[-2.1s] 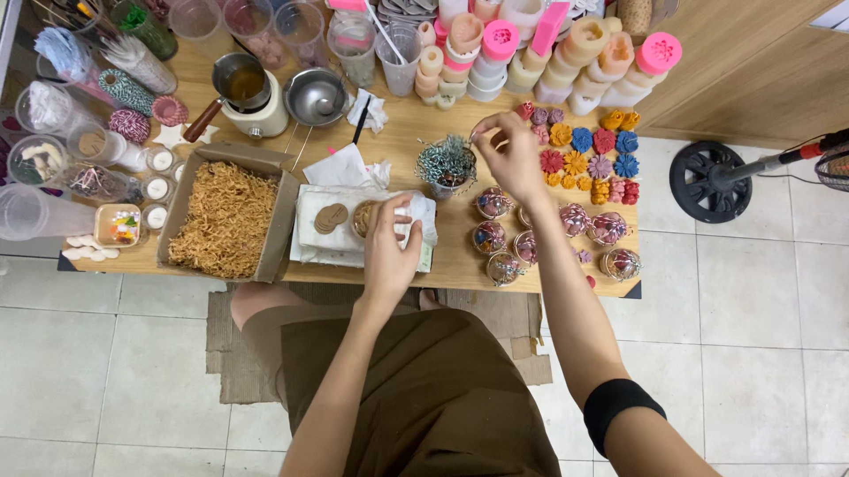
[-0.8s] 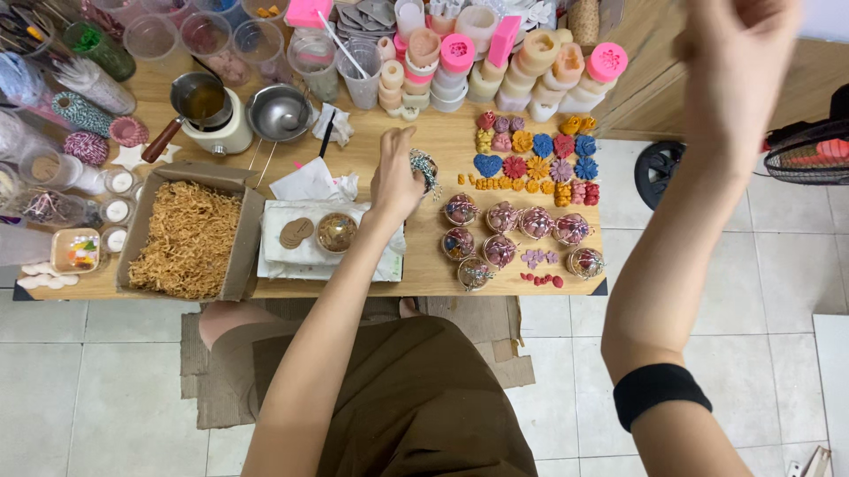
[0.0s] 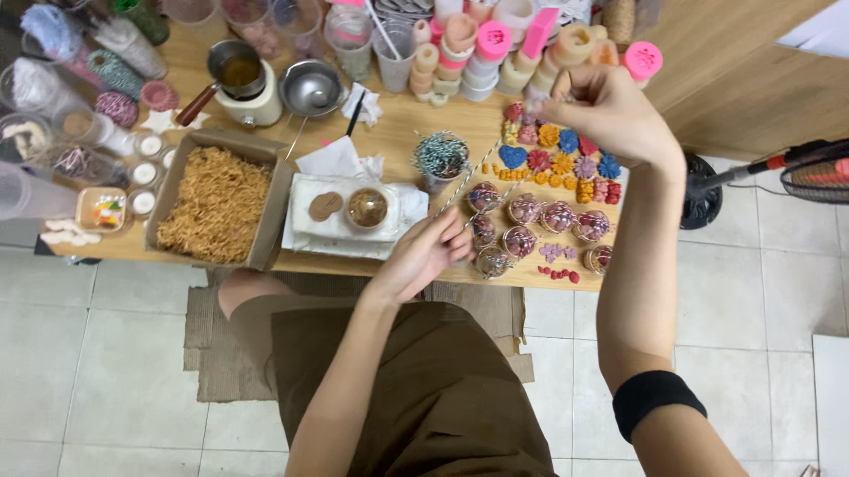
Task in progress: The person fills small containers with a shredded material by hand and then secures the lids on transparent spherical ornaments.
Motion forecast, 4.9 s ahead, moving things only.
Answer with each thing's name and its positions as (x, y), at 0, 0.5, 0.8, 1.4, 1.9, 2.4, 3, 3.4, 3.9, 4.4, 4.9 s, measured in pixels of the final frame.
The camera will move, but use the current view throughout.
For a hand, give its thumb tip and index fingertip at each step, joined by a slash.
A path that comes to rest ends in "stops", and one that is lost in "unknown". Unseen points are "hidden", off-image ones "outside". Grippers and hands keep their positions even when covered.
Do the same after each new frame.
green and white twine strand: (488, 156) (443, 202) (448, 191) (433, 224) (422, 219) (418, 217) (360, 242) (369, 208) (380, 203) (366, 214) (380, 209)
left hand: (450, 206)/(443, 238) (355, 260)/(357, 286) (339, 274)/(348, 292) (330, 298)/(331, 313) (325, 298)/(326, 313) (337, 295)/(341, 305) (345, 273)/(331, 264) (365, 220)/(372, 222) (355, 222)/(363, 227) (353, 229)/(345, 226) (343, 213)/(319, 203)
right hand: (536, 109)/(558, 119) (541, 94)/(564, 123) (563, 59)/(582, 89) (535, 117)/(546, 131) (535, 96)/(546, 119) (491, 125)/(502, 132) (367, 209)/(370, 204) (375, 209)/(376, 202) (402, 187)/(404, 181) (411, 211)/(385, 163) (397, 234)/(371, 187)

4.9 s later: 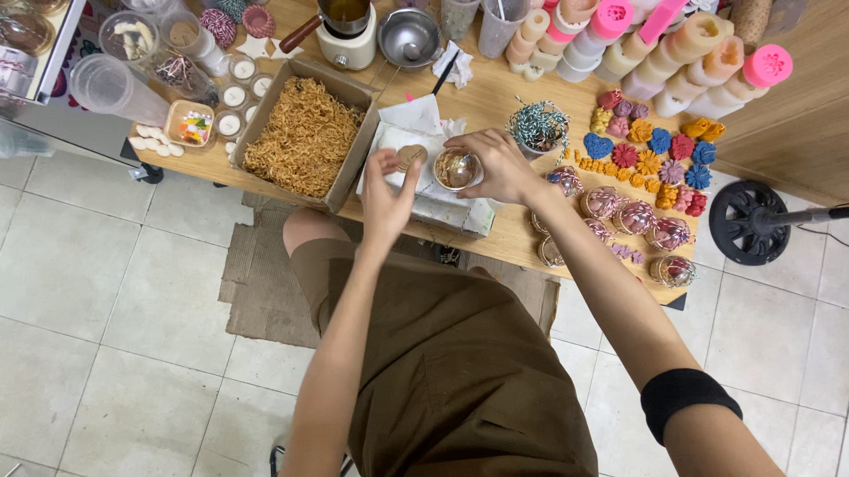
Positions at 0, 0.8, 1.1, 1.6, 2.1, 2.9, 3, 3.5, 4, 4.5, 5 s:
clear domed ornament with shredded filling: (456, 168) (453, 188) (446, 200) (437, 191) (404, 150) (407, 152) (414, 158) (407, 186) (414, 200) (426, 192) (444, 188)
green and white twine strand: (454, 170) (446, 197) (440, 208) (429, 213) (412, 192) (407, 195) (408, 200) (403, 229) (414, 215) (419, 204) (425, 191)
left hand: (418, 166)/(393, 152) (456, 182)/(448, 163) (439, 197)/(442, 175) (428, 190)/(437, 182) (395, 143)/(399, 146) (401, 146)/(407, 146) (405, 151)/(415, 154) (391, 173)/(405, 184) (403, 190)/(417, 195) (424, 181)/(420, 199) (416, 147)/(427, 164)
right hand: (465, 198)/(449, 145) (474, 221)/(444, 152) (471, 189)/(460, 175) (440, 190)/(434, 175) (429, 210)/(425, 201) (428, 212)/(425, 184) (419, 215)/(416, 183) (427, 212)/(424, 218) (439, 184)/(430, 196) (436, 192)/(432, 177) (457, 184)/(440, 170)

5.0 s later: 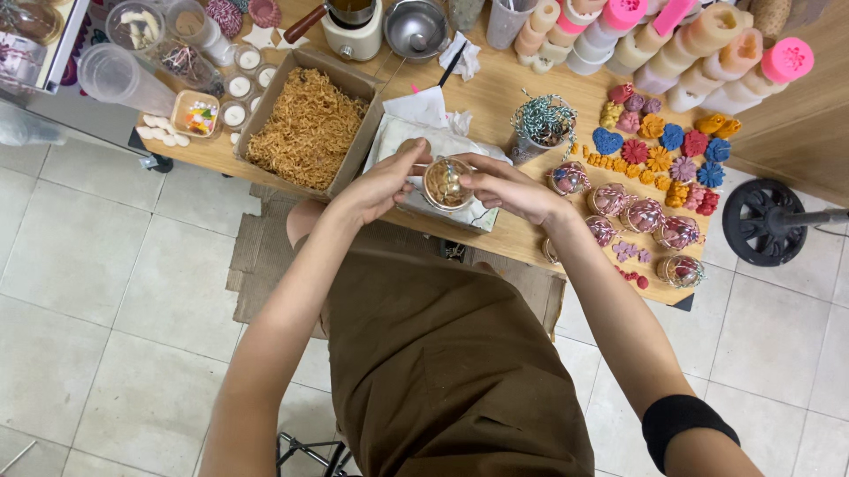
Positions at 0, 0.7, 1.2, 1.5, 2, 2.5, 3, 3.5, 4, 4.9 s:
clear domed ornament with shredded filling: (448, 184) (464, 161) (464, 161) (461, 162) (468, 147) (465, 156) (457, 155) stops
green and white twine strand: (430, 186) (437, 173) (437, 185) (421, 200) (439, 183) (432, 222) (416, 250) (451, 197) (440, 137) (378, 168)
left hand: (422, 141)/(433, 158) (441, 187)/(435, 168) (446, 192)/(430, 169) (416, 163)/(428, 162) (416, 168)/(426, 176) (399, 197)/(415, 203) (396, 205)/(410, 212) (418, 171)/(420, 190) (442, 110)/(449, 128) (201, 30)/(211, 38)
right hand: (462, 180)/(446, 165) (486, 159)/(478, 141) (483, 160)/(468, 138) (477, 165)/(463, 139) (487, 143)/(473, 134) (478, 154)/(477, 146) (470, 164)/(497, 133) (469, 177)/(455, 176) (450, 155)/(441, 137) (419, 200)/(407, 218)

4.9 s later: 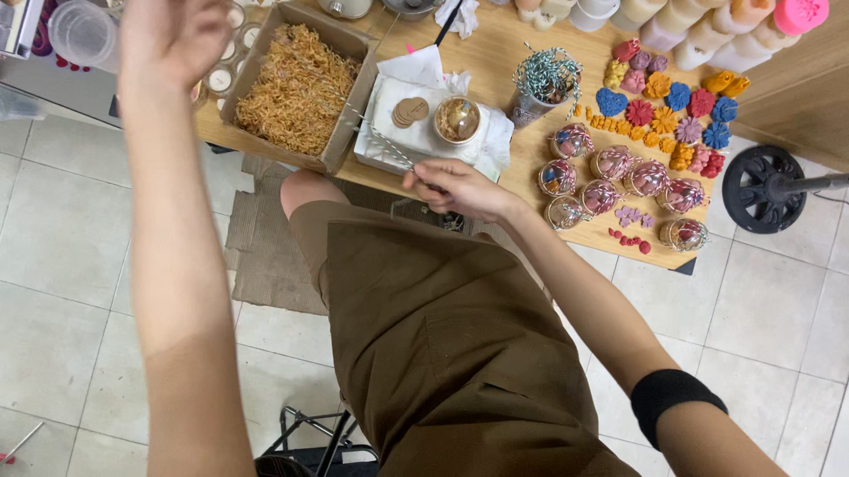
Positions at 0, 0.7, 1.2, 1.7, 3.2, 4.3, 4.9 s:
green and white twine strand: (375, 135) (307, 175) (340, 177) (464, 136) (505, 133) (466, 122) (458, 112)
left hand: outside (164, 100)/(174, 104) (212, 96)/(218, 107) (451, 127)/(449, 144) (446, 107)/(440, 104) (451, 115)/(442, 109) (458, 123)/(452, 94)
right hand: (420, 168)/(408, 188) (431, 202)/(417, 216) (467, 217)/(457, 223) (468, 147)/(459, 131) (589, 99)/(564, 117) (457, 155)/(459, 87) (461, 157)/(460, 87)

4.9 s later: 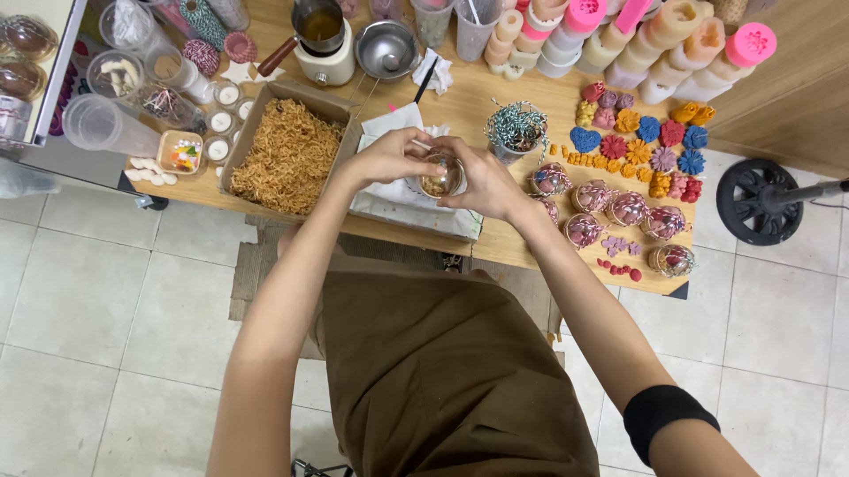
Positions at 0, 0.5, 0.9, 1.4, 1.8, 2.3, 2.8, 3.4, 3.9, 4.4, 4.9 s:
clear domed ornament with shredded filling: (440, 175) (441, 173) (440, 175) (438, 174) (434, 178) (437, 176) (444, 194) (445, 245) (450, 263) (429, 267) (385, 218)
green and white twine strand: (438, 162) (440, 163) (436, 167) (435, 171) (435, 168) (437, 168) (444, 189) (447, 242) (457, 251) (430, 265) (396, 245)
left hand: (439, 171)/(434, 143) (434, 162)/(425, 151) (420, 164)/(418, 152) (420, 168)/(421, 163) (427, 154)/(417, 149) (434, 164)/(434, 155) (445, 190)/(444, 165) (442, 247)/(452, 228) (450, 272)/(454, 246) (428, 276)/(429, 251) (383, 217)/(377, 206)
right hand: (442, 204)/(436, 141) (443, 205)/(438, 145) (445, 207)/(442, 145) (447, 201)/(441, 153) (447, 201)/(439, 161) (445, 199)/(441, 160) (463, 221)/(454, 181) (472, 270)/(456, 236) (471, 275)/(449, 229) (433, 263)/(423, 241) (413, 269)/(411, 259)

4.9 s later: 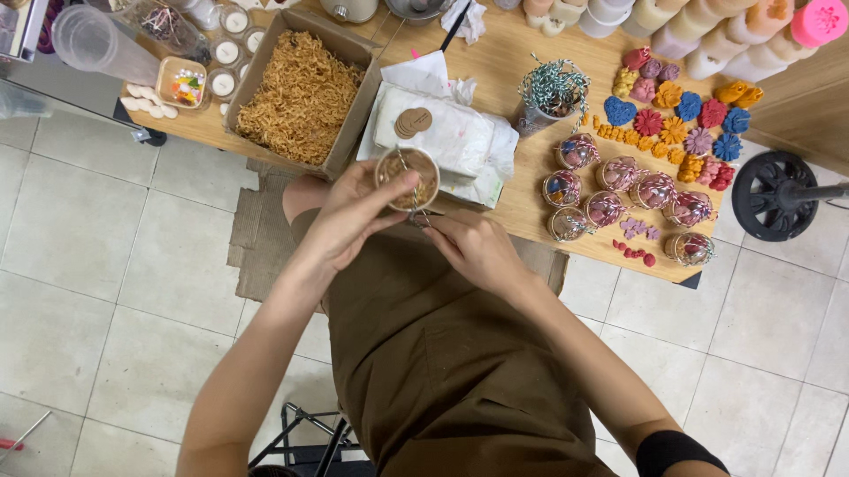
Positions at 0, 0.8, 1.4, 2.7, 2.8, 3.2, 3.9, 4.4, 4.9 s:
clear domed ornament with shredded filling: (407, 179) (405, 163) (415, 178) (426, 201) (429, 200) (440, 191) (458, 149) (451, 135) (457, 132)
green and white twine strand: (417, 208) (412, 220) (417, 226) (408, 226) (406, 228) (433, 195) (458, 149) (473, 136) (460, 132)
left hand: (408, 178)/(397, 164) (399, 157)/(407, 151) (403, 170)/(418, 167) (423, 193)/(426, 199) (427, 192)/(430, 197) (439, 190)/(428, 180) (462, 146)/(451, 131) (455, 131)/(440, 116) (450, 134)/(440, 115)
right hand: (432, 235)/(430, 224) (425, 262)/(421, 251) (438, 219)/(427, 211) (456, 171)/(446, 195) (449, 185)/(447, 198) (456, 191)/(454, 178) (473, 150)/(480, 147) (472, 167)/(475, 98) (454, 160)/(453, 107)

